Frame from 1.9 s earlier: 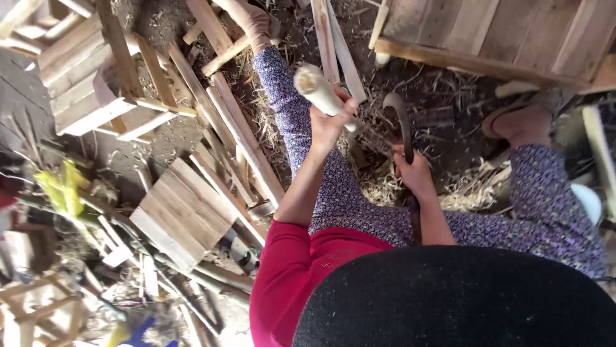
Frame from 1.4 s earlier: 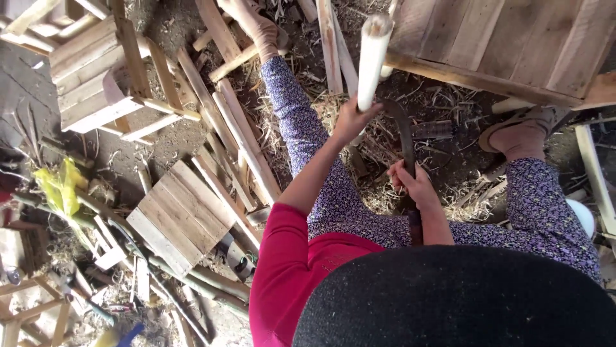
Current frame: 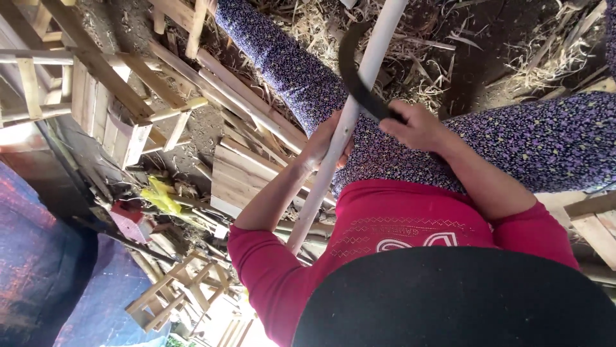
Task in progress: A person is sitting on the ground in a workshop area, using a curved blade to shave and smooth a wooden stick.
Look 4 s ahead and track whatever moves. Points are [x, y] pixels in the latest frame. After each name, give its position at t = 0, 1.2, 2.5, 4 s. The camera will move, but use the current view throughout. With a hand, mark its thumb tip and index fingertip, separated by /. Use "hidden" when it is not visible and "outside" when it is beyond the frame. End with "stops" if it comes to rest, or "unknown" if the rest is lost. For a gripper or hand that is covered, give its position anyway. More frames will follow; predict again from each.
pale peeled wooden stick: [348, 118] [343, 150] [347, 136] [344, 144]
dark curved blade with handle: [371, 102] [374, 106] [355, 129] [431, 58]
left hand: [338, 107]/[354, 132] [326, 158]/[348, 163] [352, 162]/[346, 126] [344, 175]/[341, 136]
right hand: [380, 125]/[386, 129] [389, 124]/[398, 129] [364, 153]/[372, 136] [424, 99]/[432, 87]

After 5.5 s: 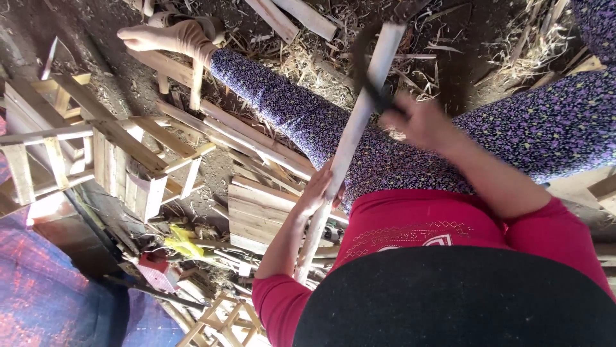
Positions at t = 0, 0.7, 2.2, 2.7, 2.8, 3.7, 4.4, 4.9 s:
pale peeled wooden stick: [344, 154] [341, 165] [343, 150] [344, 156] [344, 156] [353, 129] [353, 123] [352, 138]
dark curved blade with handle: [377, 98] [368, 114] [356, 128] [398, 80] [396, 80] [354, 134] [351, 132] [388, 85]
left hand: [331, 170]/[346, 155] [329, 180]/[344, 162] [345, 180]/[340, 150] [345, 186]/[340, 154] [347, 185]/[342, 155] [340, 146]/[353, 150] [338, 154]/[353, 159] [338, 157]/[348, 142]
right hand: [379, 126]/[390, 118] [377, 127]/[390, 126] [366, 141]/[378, 139] [390, 101]/[403, 108] [388, 102]/[403, 107] [362, 154]/[376, 147] [366, 149]/[378, 137] [380, 109]/[393, 110]

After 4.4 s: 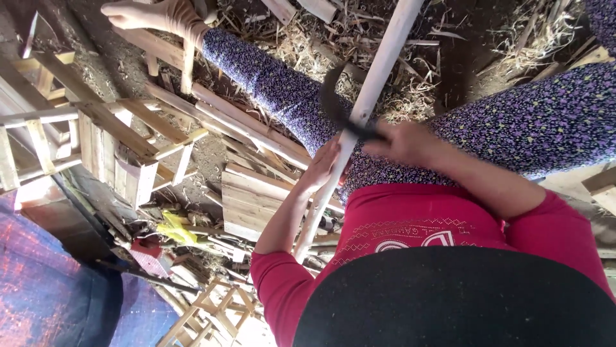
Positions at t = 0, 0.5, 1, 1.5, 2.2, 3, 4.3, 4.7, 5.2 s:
pale peeled wooden stick: [357, 120] [355, 134] [351, 135] [349, 145] [347, 142] [359, 116] [363, 145] [362, 153] [346, 147]
dark curved blade with handle: [354, 128] [395, 80] [355, 134] [370, 116] [448, 50] [351, 150] [420, 68] [458, 34] [435, 85]
left hand: [340, 151]/[355, 156] [339, 153]/[350, 138] [347, 163]/[349, 140] [346, 175]/[346, 147] [332, 158]/[343, 152] [347, 129]/[362, 144] [337, 166]/[360, 157] [339, 173]/[356, 157] [356, 167]/[350, 150]
right hand: [369, 147]/[381, 134] [385, 106]/[398, 106] [366, 155]/[378, 142] [377, 133]/[393, 128] [444, 70]/[446, 78] [362, 166]/[377, 147] [401, 96]/[421, 96] [444, 59]/[451, 72] [428, 109]/[435, 120]

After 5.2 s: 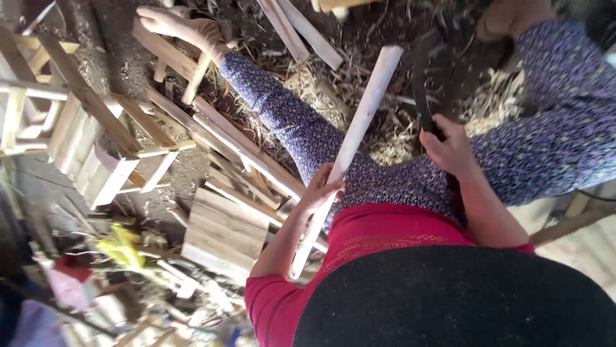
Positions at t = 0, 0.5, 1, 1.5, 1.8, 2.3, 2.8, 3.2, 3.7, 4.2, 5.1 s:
pale peeled wooden stick: [342, 164] [331, 144] [268, 121] [264, 92] [280, 90] [305, 91] [331, 86] [316, 86] [316, 91] [315, 103] [309, 109]
dark curved blade with handle: [424, 114] [432, 95] [411, 73] [399, 74] [403, 92] [405, 82] [357, 87] [338, 96] [340, 88] [331, 109] [329, 107]
left hand: [349, 182]/[344, 169] [334, 157]/[338, 159] [284, 143]/[272, 134] [290, 80]/[272, 66] [304, 72]/[291, 64] [321, 94]/[319, 69] [336, 98]/[342, 63] [324, 99]/[320, 56] [325, 108]/[323, 66] [325, 119]/[324, 79] [315, 121]/[323, 87]
right hand: [419, 131]/[423, 143] [425, 116]/[424, 129] [413, 100]/[409, 110] [401, 90]/[396, 105] [403, 111]/[396, 119] [405, 98]/[397, 107] [374, 115]/[337, 61] [356, 127]/[324, 75] [358, 115]/[327, 70] [351, 142]/[319, 86] [346, 139]/[314, 96]

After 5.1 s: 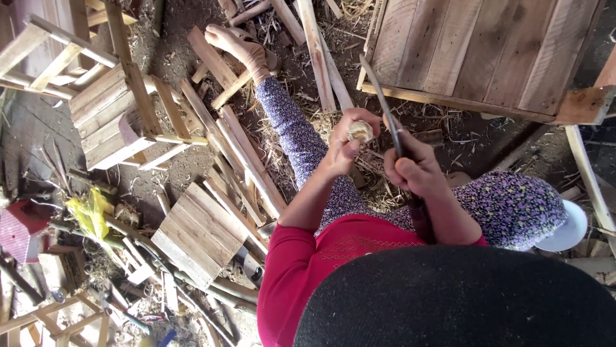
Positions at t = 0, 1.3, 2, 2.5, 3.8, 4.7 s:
pale peeled wooden stick: [360, 133] [367, 126] [347, 134] [350, 138] [357, 147] [356, 146]
dark curved blade with handle: [394, 131] [385, 139] [377, 145] [385, 140] [371, 160] [369, 158]
left hand: [363, 143]/[376, 121] [379, 146]/[385, 124] [352, 149]/[359, 124] [356, 154]/[357, 129] [370, 162]/[375, 150] [363, 169]/[373, 154]
right hand: [398, 160]/[384, 119] [389, 168]/[382, 122] [381, 172]/[375, 119] [386, 158]/[379, 118] [373, 193]/[366, 139] [374, 191]/[367, 141]

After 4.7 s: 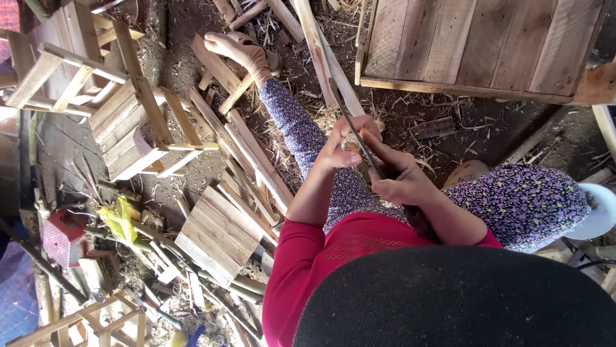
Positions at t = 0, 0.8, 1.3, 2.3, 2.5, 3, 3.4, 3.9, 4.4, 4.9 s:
pale peeled wooden stick: [353, 140] [346, 122] [318, 117] [362, 106] [362, 109] [351, 135] [368, 139] stops
dark curved blade with handle: [366, 152] [376, 138] [365, 132] [379, 104] [381, 126] [367, 150] [359, 170] [369, 159] [359, 173] [356, 174]
left hand: [362, 163]/[373, 146] [356, 132]/[363, 115] [314, 116]/[328, 102] [383, 112]/[380, 97] [370, 124]/[373, 103] [365, 146]/[373, 138] [366, 156]/[371, 143] [354, 165]/[363, 148] [349, 170]/[357, 156] [354, 169]/[356, 157]
right hand: [373, 186]/[362, 134] [380, 177]/[368, 124] [370, 166]/[348, 133] [378, 128]/[372, 86] [385, 148]/[374, 98] [366, 179]/[365, 125] [360, 202]/[361, 143] [372, 185]/[360, 139] [362, 203]/[355, 147] [362, 206]/[355, 155]

